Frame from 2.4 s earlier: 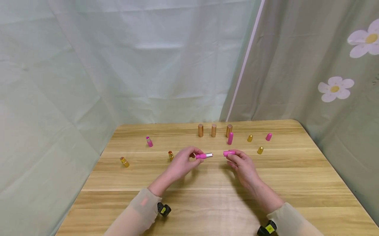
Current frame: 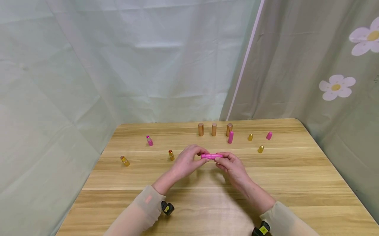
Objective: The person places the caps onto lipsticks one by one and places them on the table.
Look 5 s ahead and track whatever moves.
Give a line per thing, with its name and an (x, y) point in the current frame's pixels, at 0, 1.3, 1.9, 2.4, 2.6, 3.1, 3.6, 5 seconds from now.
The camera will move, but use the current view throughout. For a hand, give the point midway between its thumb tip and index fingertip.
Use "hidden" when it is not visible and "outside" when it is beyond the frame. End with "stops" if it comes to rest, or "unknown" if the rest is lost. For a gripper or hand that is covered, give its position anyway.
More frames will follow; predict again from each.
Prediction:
pink lipstick base: (206, 156) (208, 160) (211, 160) (213, 156) (213, 150) (214, 139) stops
pink lipstick cap: (217, 156) (217, 157) (213, 155) (214, 151) (214, 145) (214, 135) stops
left hand: (203, 158) (204, 162) (207, 161) (208, 156) (208, 151) (208, 141) (205, 137) (214, 162)
right hand: (210, 157) (209, 157) (220, 155) (237, 153) (237, 154) (238, 154) (246, 151) (271, 127)

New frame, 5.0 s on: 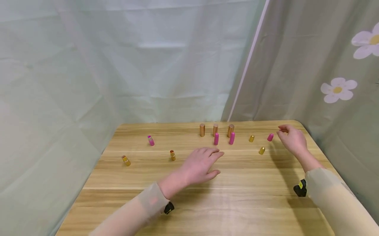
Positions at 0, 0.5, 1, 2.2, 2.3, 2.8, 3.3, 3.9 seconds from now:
pink lipstick cap: (271, 137) (271, 137) (271, 136) (246, 139) (244, 140) (236, 149) stops
left hand: (215, 162) (217, 177) (215, 180) (202, 172) (201, 172) (195, 168) (156, 137) (144, 136)
right hand: (273, 129) (268, 135) (265, 137) (239, 139) (236, 141) (230, 150) stops

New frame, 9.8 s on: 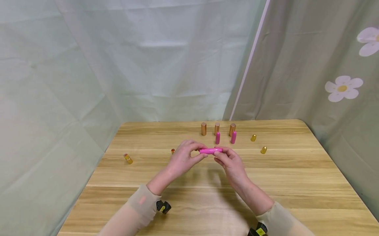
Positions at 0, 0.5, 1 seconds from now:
pink lipstick cap: (216, 151) (216, 150) (207, 143)
right hand: (208, 150) (208, 150) (221, 150)

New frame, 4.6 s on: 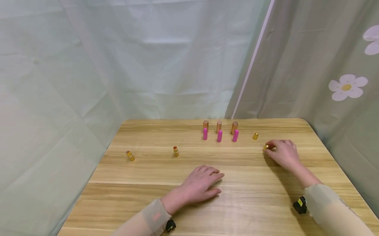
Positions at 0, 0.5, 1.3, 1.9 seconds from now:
gold lipstick cap: (266, 147) (265, 143) (256, 143) (246, 145)
left hand: (216, 183) (210, 180) (179, 156) (163, 152)
right hand: (260, 148) (259, 143) (250, 142) (239, 144)

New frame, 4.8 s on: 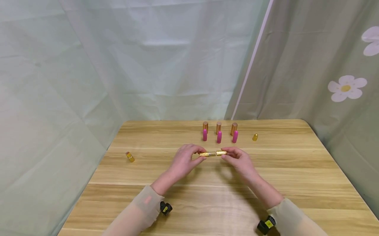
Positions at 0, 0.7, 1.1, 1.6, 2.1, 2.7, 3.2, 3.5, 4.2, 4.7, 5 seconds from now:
gold lipstick base: (207, 154) (208, 156) (208, 156) (209, 158) (213, 159) (220, 159) (237, 149) stops
gold lipstick cap: (221, 153) (218, 155) (217, 156) (218, 156) (220, 154) (225, 152) (239, 143) stops
left hand: (200, 156) (202, 158) (203, 159) (204, 160) (207, 163) (210, 163) (211, 171) (211, 173) (215, 174) (226, 173) (236, 172)
right hand: (215, 153) (212, 155) (211, 156) (211, 157) (212, 156) (216, 156) (232, 147) (231, 146) (244, 142) (254, 137) (252, 136)

